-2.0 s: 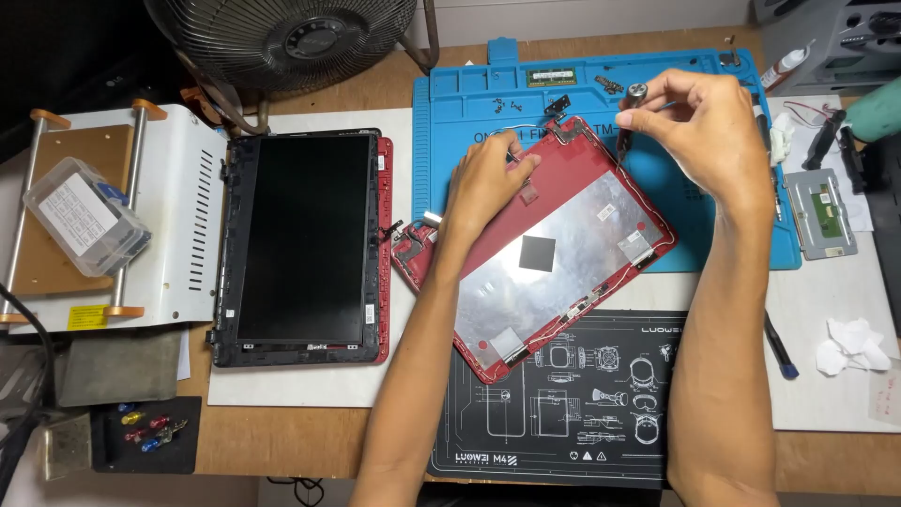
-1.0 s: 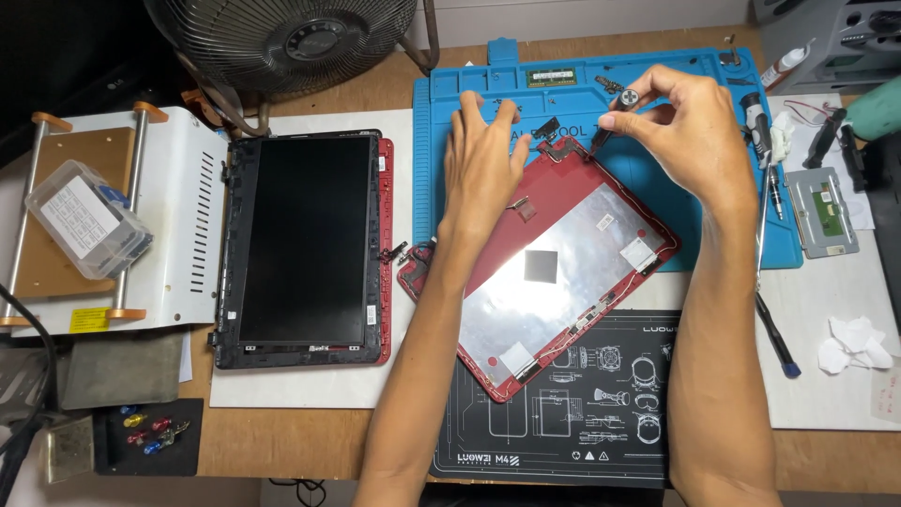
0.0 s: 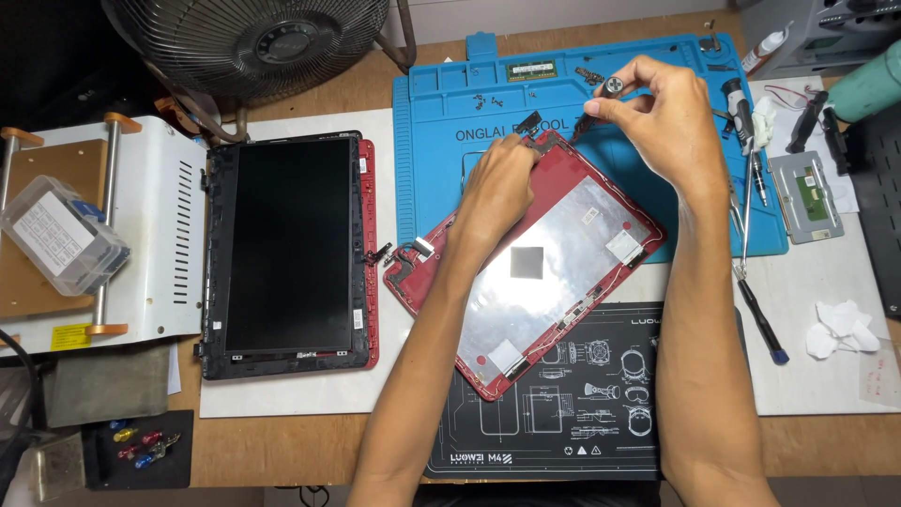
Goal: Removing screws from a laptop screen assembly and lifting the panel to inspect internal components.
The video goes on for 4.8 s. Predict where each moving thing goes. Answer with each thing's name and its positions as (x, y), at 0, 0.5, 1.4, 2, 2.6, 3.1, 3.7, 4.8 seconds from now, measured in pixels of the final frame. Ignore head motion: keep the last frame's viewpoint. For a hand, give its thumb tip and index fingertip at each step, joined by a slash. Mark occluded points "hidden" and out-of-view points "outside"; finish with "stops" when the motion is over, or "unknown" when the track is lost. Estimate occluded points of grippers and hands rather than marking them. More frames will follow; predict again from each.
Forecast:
black precision screwdriver with silver cap: (591, 114) (596, 111) (591, 108) (583, 108) (573, 106) (582, 104) (572, 109) (582, 105)
left hand: (500, 180)/(519, 189) (533, 171)/(547, 145) (631, 213)/(619, 191) (623, 217)/(620, 198) (611, 216)/(612, 199) (602, 204)/(593, 206) (593, 206)/(587, 215) (602, 206)/(589, 209)
right hand: (588, 105)/(609, 106) (591, 102)/(610, 104) (578, 102)/(613, 99) (573, 99)/(577, 99) (572, 118)/(574, 105) (568, 113)/(573, 99) stops

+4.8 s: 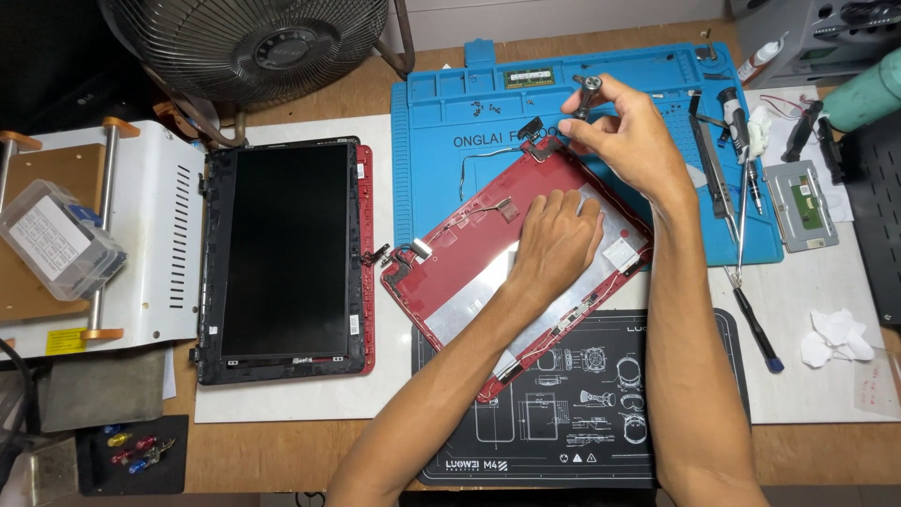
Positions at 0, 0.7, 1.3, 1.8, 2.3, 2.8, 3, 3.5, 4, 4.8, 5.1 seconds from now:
black precision screwdriver with silver cap: (579, 114) (645, 91) (695, 85) (674, 95) (666, 94) (670, 90) (659, 89) (567, 109) (554, 116) (544, 119) (540, 116)
right hand: (561, 124)/(567, 112) (628, 95)/(622, 84) (685, 94)/(674, 82) (666, 106)/(652, 99) (663, 105)/(648, 99) (666, 105)/(648, 94) (649, 102)/(637, 88) (555, 120)/(554, 109) (540, 125)/(541, 113) (521, 129)/(558, 125) (535, 129)/(554, 120)

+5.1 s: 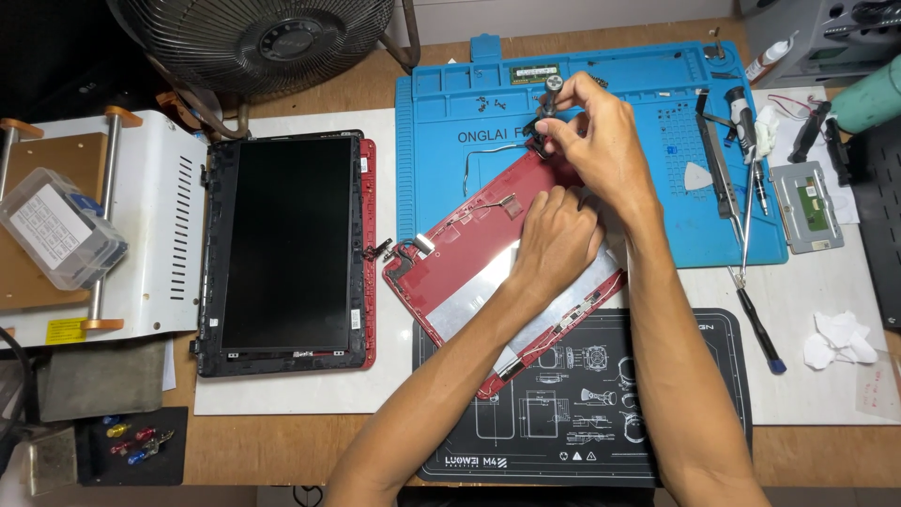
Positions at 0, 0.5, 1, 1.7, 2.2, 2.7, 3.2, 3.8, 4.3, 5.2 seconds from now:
black precision screwdriver with silver cap: (546, 111) (552, 112) (551, 107) (552, 112) (550, 108) (553, 108) (553, 113) (554, 107) (552, 109) (693, 77)
right hand: (541, 124)/(561, 116) (538, 122)/(552, 105) (554, 117)/(552, 105) (542, 117)/(554, 108) (554, 113)/(557, 106) (544, 119)/(544, 103) (538, 122)/(542, 109) (542, 121)/(545, 104) (545, 121)/(538, 106) (684, 89)/(684, 73)

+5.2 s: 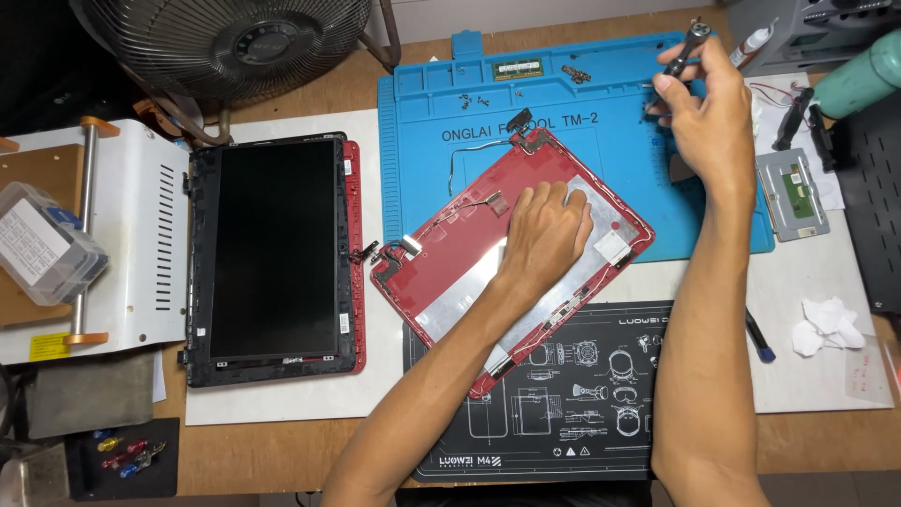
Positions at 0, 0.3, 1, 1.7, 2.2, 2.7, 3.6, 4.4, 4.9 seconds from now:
black precision screwdriver with silver cap: (673, 68) (682, 69) (667, 77) (681, 70) (684, 69) (601, 81) (558, 100) (550, 97) (550, 99)
right hand: (666, 80)/(665, 64) (680, 82)/(673, 61) (663, 92)/(659, 82) (680, 79)/(672, 67) (682, 76)/(678, 64) (584, 96)/(586, 75) (545, 111)/(549, 97) (545, 107)/(544, 93) (533, 109)/(538, 89)

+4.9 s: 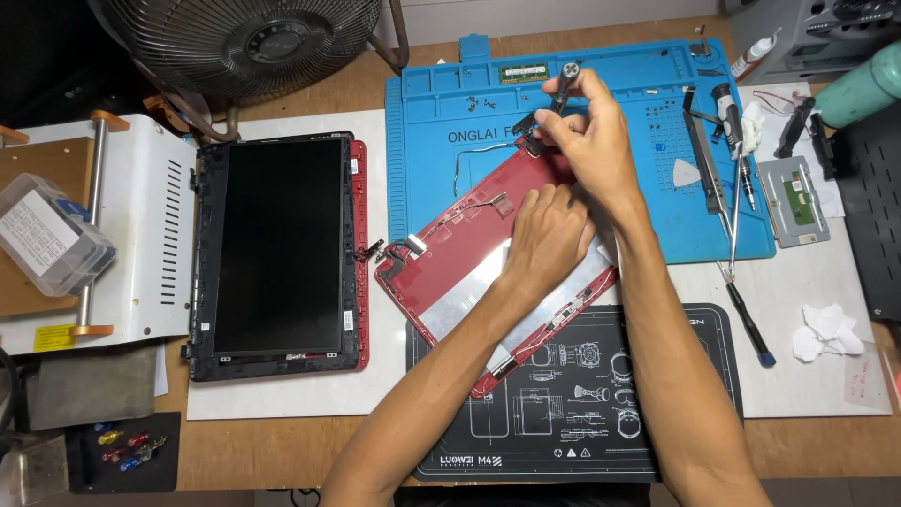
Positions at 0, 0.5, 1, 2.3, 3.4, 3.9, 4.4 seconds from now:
right hand: (541, 111)/(546, 92) (550, 106)/(559, 88) (558, 106)/(550, 89) (554, 102)/(552, 90) (565, 104)/(558, 83) (568, 103)/(560, 81) (560, 100)/(565, 77)

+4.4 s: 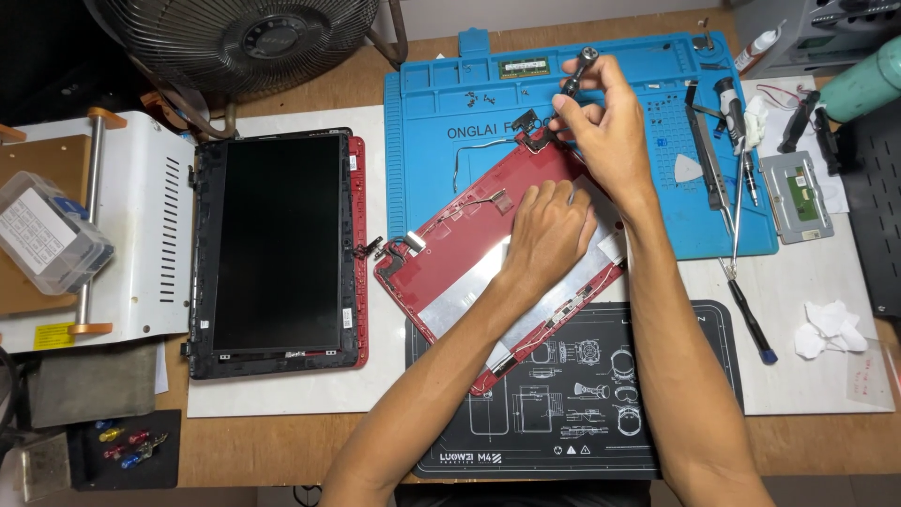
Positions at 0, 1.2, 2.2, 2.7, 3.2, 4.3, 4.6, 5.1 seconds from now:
black precision screwdriver with silver cap: (569, 90) (564, 90) (565, 92) (564, 92) (573, 86) (714, 69) (707, 74) (699, 73)
right hand: (560, 95)/(565, 72) (556, 96)/(559, 74) (567, 95)/(557, 71) (555, 98)/(557, 78) (568, 92)/(565, 75) (723, 71)/(716, 57) (711, 80)/(705, 66) (700, 78)/(695, 72)

